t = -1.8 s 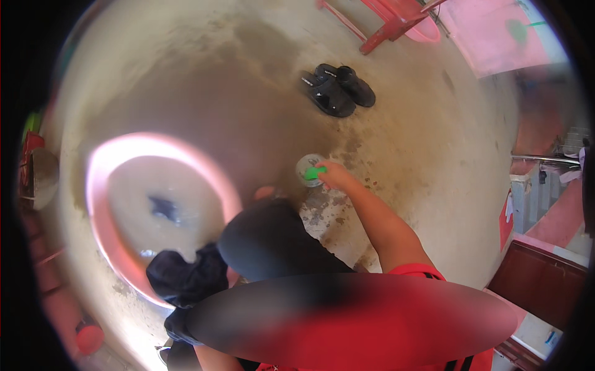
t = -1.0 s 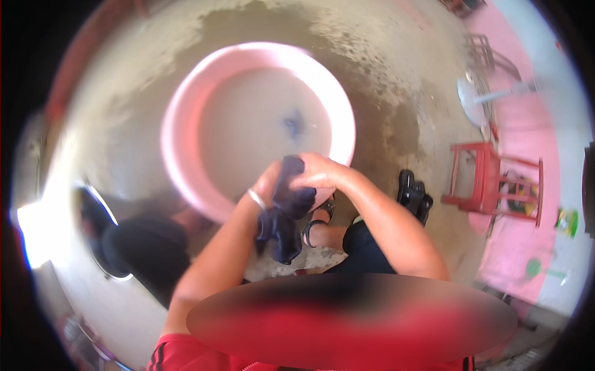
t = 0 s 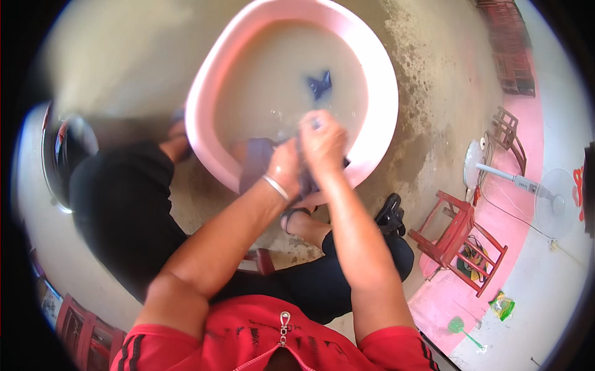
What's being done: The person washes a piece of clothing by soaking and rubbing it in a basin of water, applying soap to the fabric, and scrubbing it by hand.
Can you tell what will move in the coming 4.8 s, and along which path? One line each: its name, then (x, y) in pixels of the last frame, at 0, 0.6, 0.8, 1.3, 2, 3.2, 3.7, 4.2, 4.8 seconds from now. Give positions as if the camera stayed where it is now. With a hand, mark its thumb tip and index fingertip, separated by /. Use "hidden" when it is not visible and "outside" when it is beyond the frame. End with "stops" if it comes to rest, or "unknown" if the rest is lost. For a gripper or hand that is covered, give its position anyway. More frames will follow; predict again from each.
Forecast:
dark blue garment: (279, 165) (287, 159) (287, 155) (270, 157) (309, 146) (305, 135) (308, 140) (289, 142) (279, 133)
left hand: (294, 132)/(304, 138) (275, 115)/(276, 121) (278, 119)/(282, 121) (264, 120)/(271, 134) (293, 128)/(286, 134) (283, 119)/(288, 124) (289, 141)/(278, 133) (274, 116)/(278, 120) (255, 102)/(266, 112)
right hand: (296, 124)/(300, 125) (318, 153)/(325, 154) (310, 139)/(316, 129) (270, 117)/(275, 132) (331, 136)/(334, 132) (276, 116)/(279, 123) (326, 130)/(328, 130) (283, 107)/(286, 119) (301, 118)/(305, 123)

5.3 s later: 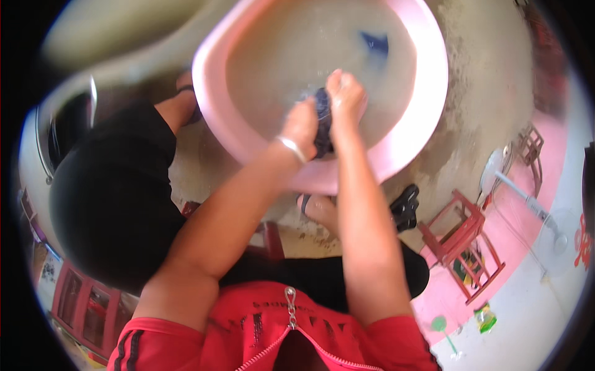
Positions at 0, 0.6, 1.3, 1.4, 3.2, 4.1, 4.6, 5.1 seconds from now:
dark blue garment: (322, 121) (307, 113) (312, 115) (308, 112) (332, 85) (317, 82) (296, 80) (317, 78)
left hand: (297, 90)/(311, 96) (275, 75)/(281, 81) (303, 76)/(314, 86) (303, 73)/(316, 83) (276, 72)/(279, 83) (280, 74)/(281, 84) (267, 50)/(258, 49) (294, 68)/(299, 72)
right hand: (315, 76)/(317, 91) (333, 94)/(335, 96) (337, 63)/(330, 76) (342, 63)/(334, 76) (273, 65)/(279, 86) (277, 70)/(280, 87) (313, 53)/(316, 50) (280, 61)/(283, 64)

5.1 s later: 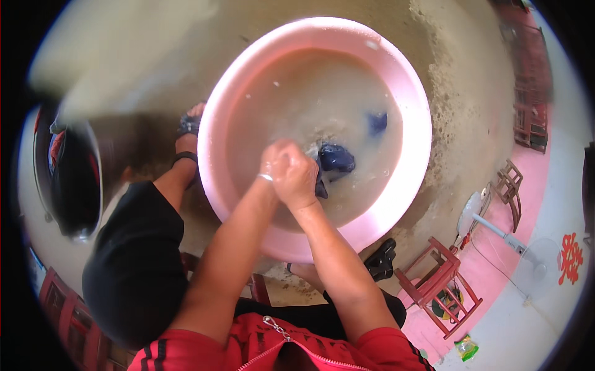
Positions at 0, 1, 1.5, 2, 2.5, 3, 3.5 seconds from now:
dark blue garment: (329, 163) (330, 168) (318, 158) (347, 154) (321, 165) (353, 163) (317, 149)
left hand: (309, 148)/(313, 151) (322, 143)/(316, 149) (305, 132)/(304, 131) (303, 127)/(308, 141) (306, 120)/(311, 129) (316, 129)/(323, 141) (294, 117)/(300, 123)
right hand: (299, 146)/(302, 148) (355, 105)/(349, 124) (347, 153)/(348, 138) (298, 131)/(304, 139) (331, 132)/(336, 147) (322, 123)/(320, 138) (351, 99)/(347, 103)

